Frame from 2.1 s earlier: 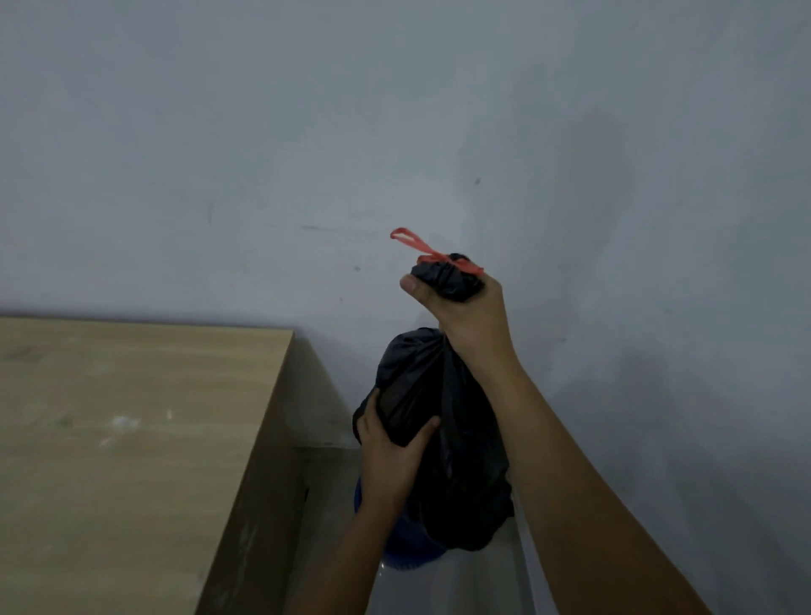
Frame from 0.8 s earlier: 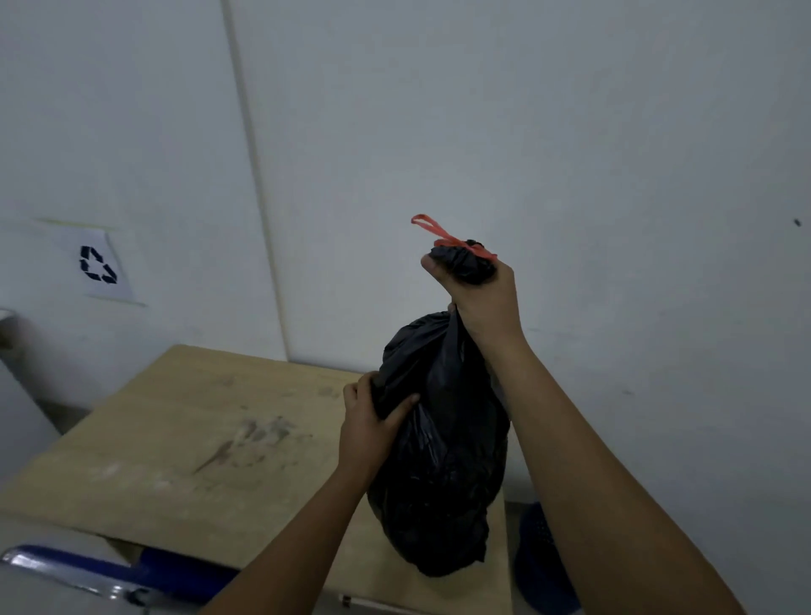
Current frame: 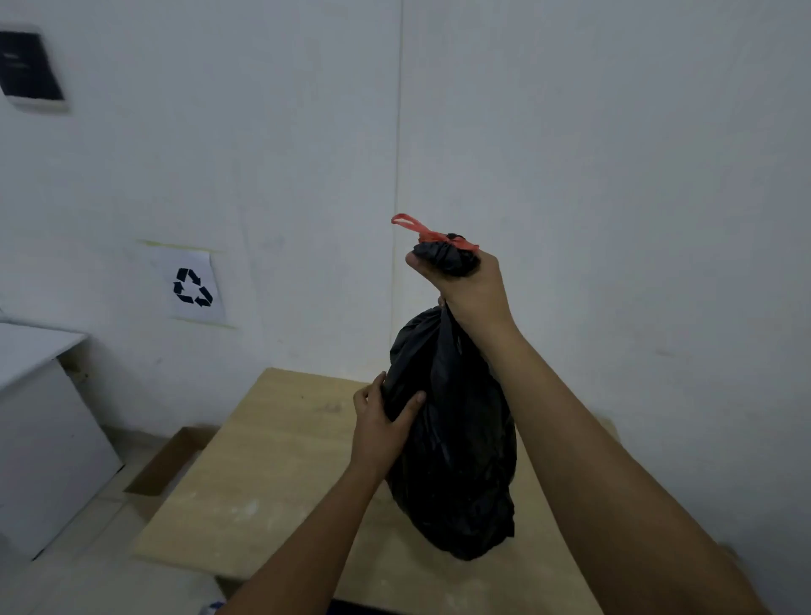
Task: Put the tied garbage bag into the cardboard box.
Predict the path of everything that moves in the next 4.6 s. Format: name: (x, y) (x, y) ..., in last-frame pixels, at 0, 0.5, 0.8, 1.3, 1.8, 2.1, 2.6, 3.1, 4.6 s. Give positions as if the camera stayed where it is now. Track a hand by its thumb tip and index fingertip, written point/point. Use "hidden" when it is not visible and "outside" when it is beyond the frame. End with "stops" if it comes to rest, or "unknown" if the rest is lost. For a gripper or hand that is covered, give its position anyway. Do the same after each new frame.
tied black garbage bag with red drawstring: (451, 416) (309, 408) (245, 394) (124, 348) (88, 337) (99, 344) (141, 387) (165, 427) (195, 469)
left hand: (421, 395)/(390, 372) (299, 383)/(276, 383) (239, 373)/(222, 375) (129, 335)/(115, 335) (94, 331)/(87, 325) (96, 339)/(108, 337) (138, 387)/(145, 383) (164, 430)/(166, 423) (164, 478)/(161, 481)
right hand: (412, 260)/(421, 254) (267, 247)/(280, 241) (186, 241)/(195, 233) (84, 221)/(99, 219) (56, 239)/(71, 237) (80, 259)/(94, 256) (128, 326)/(137, 323) (154, 376)/(159, 375) (177, 472)/(201, 461)

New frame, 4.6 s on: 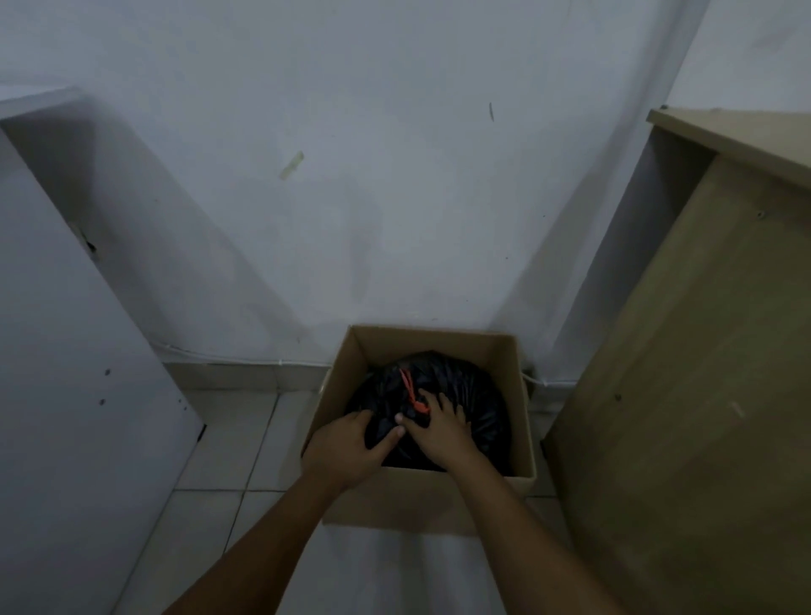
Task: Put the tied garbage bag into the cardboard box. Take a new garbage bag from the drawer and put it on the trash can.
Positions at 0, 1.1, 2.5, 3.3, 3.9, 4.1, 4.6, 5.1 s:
tied black garbage bag with red drawstring: (428, 399) (449, 411) (449, 411) (449, 411) hidden hidden hidden hidden
left hand: (401, 427)/(375, 436) (403, 331)/(360, 310) unknown
right hand: (397, 412)/(421, 386) (443, 318)/(461, 289) unknown

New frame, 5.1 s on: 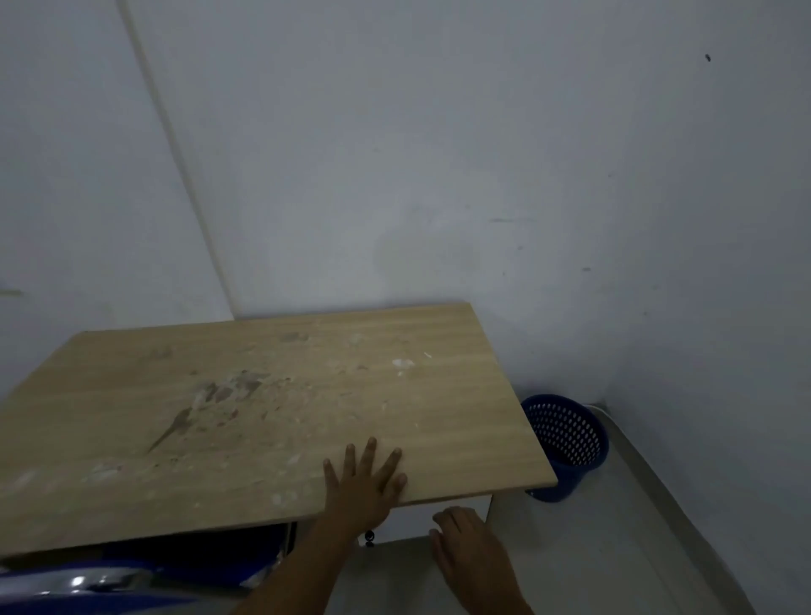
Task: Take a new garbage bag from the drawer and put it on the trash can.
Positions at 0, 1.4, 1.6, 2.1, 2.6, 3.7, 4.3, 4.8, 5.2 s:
white desk drawer: hidden (430, 490) (430, 490) (429, 490) (437, 538) (441, 575) stops
new black garbage bag: hidden hidden hidden hidden hidden (421, 556) (418, 529) (429, 558) (447, 547)
left hand: (401, 474)/(392, 442) (405, 492)/(398, 456) (404, 489)/(398, 452) (404, 490)/(398, 454) (404, 491)/(397, 455) (405, 493)/(399, 455) (381, 497)/(389, 466) stops
right hand: (428, 552)/(431, 539) (412, 529)/(430, 498) (410, 516)/(431, 490) (427, 495)/(429, 481) (435, 556)/(436, 541) (449, 553)/(465, 534) (437, 536)/(451, 535) (447, 545)/(450, 530) (474, 523)/(486, 490)

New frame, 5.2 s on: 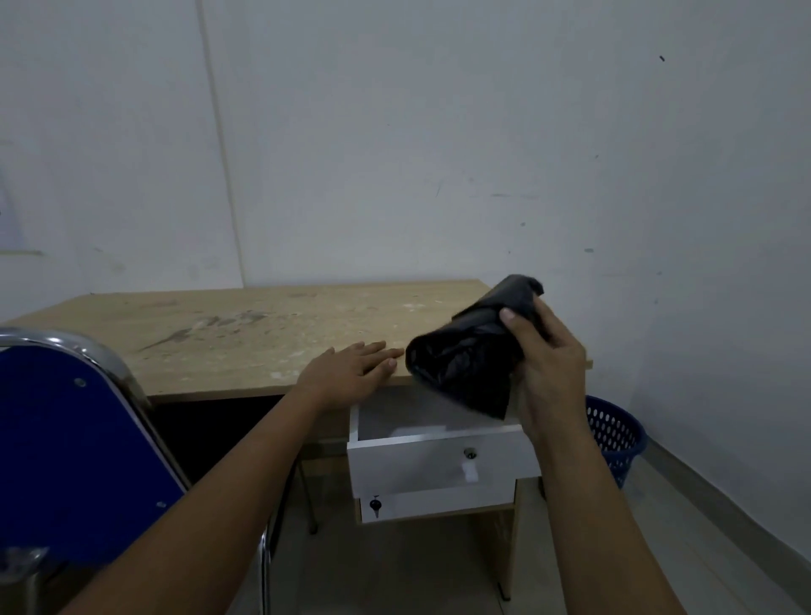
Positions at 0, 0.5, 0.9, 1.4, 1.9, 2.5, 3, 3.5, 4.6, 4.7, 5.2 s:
white desk drawer: (464, 459) (464, 459) (464, 459) (467, 455) (454, 406) (442, 395) (438, 394) (438, 394) hidden hidden hidden
new black garbage bag: (474, 351) (438, 326) (428, 336) (434, 334) (434, 334) (434, 334) (434, 334) (427, 332) (592, 155) (622, 154) (654, 192)
left hand: (394, 360)/(400, 345) (396, 359)/(369, 337) (389, 358)/(370, 338) (397, 365)/(372, 339) (385, 368)/(372, 339) (386, 368)/(374, 340) (385, 362)/(374, 340) (369, 356)/(362, 338) (539, 151)/(515, 176) (577, 147)/(551, 174) (635, 192)/(611, 210)
right hand: (503, 314)/(512, 293) (455, 330)/(475, 311) (443, 335)/(453, 319) (451, 466)/(460, 451) (446, 443)/(459, 409) (419, 435)/(446, 385) (448, 422)/(457, 387) (395, 355)/(420, 322) (613, 145)/(611, 156) (645, 143)/(639, 154) (673, 182)/(662, 190)

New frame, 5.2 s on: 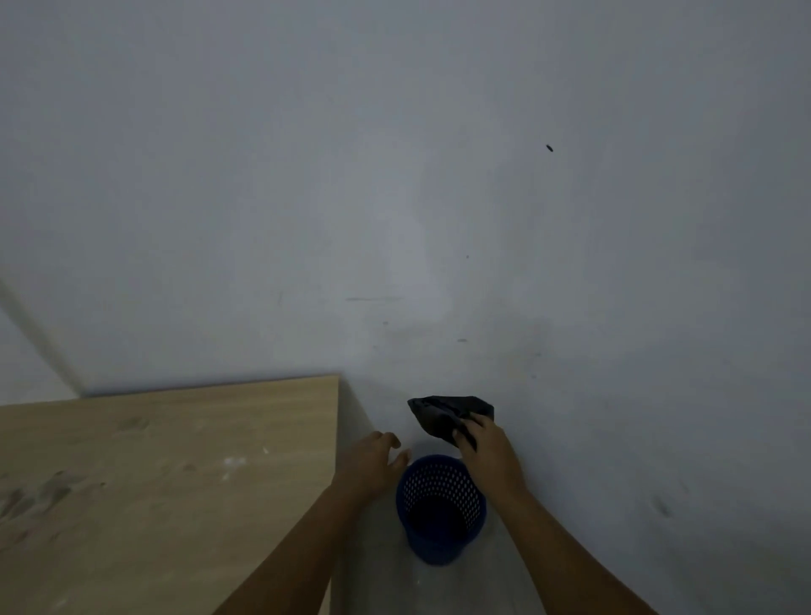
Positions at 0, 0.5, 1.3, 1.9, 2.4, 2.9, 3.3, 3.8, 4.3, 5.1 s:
new black garbage bag: (450, 417) (451, 443) (448, 499) (437, 498) (450, 504) (453, 509) (464, 506) (457, 500) (443, 501) (447, 510)
left hand: (409, 448)/(397, 442) (454, 475)/(443, 460) (439, 508)/(442, 514) (427, 502)/(425, 494) (440, 511)/(425, 485) (435, 504)/(434, 503) (459, 527)/(449, 506) (447, 500)/(444, 498) (432, 509)/(434, 492) (448, 507)/(442, 506)
right hand: (457, 431)/(455, 422) (464, 441)/(457, 449) (457, 503)/(454, 488) (451, 507)/(450, 486) (463, 491)/(455, 488) (471, 499)/(460, 491) (471, 497)/(462, 493) (473, 489)/(456, 490) (460, 494)/(459, 488) (458, 512)/(462, 512)

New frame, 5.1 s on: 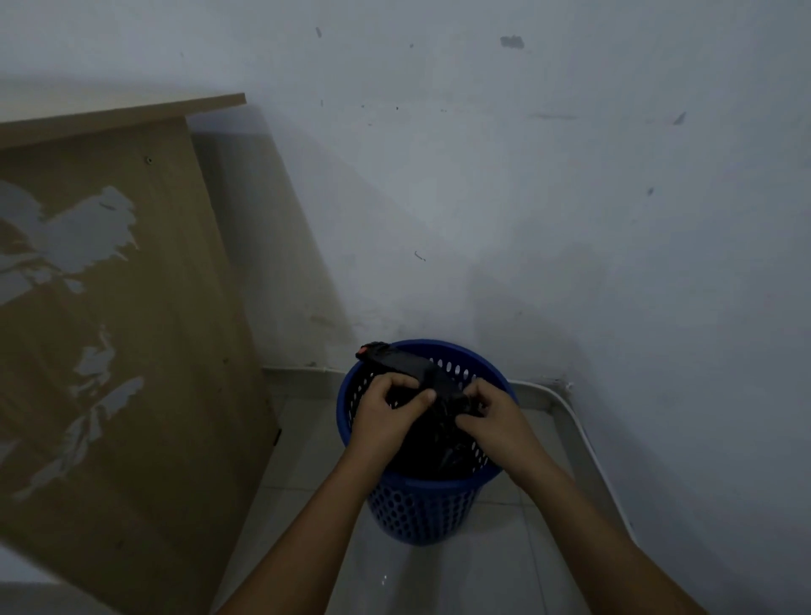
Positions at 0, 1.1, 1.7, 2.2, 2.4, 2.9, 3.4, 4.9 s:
new black garbage bag: (431, 408) (434, 403) (424, 396) (424, 366) (412, 375) (417, 380) (430, 390) (422, 408)
left hand: (433, 393)/(420, 391) (437, 441)/(431, 441) (431, 373)/(423, 385) (339, 373)/(344, 402) (326, 362)/(329, 385) (384, 352)/(380, 359) (386, 356)/(360, 356) (355, 357)/(348, 377)
right hand: (456, 418)/(464, 414) (438, 366)/(439, 383) (428, 401)/(430, 392) (509, 355)/(496, 357) (485, 348)/(489, 341) (461, 351)/(481, 363) (468, 376)/(499, 365) (478, 363)/(483, 357)

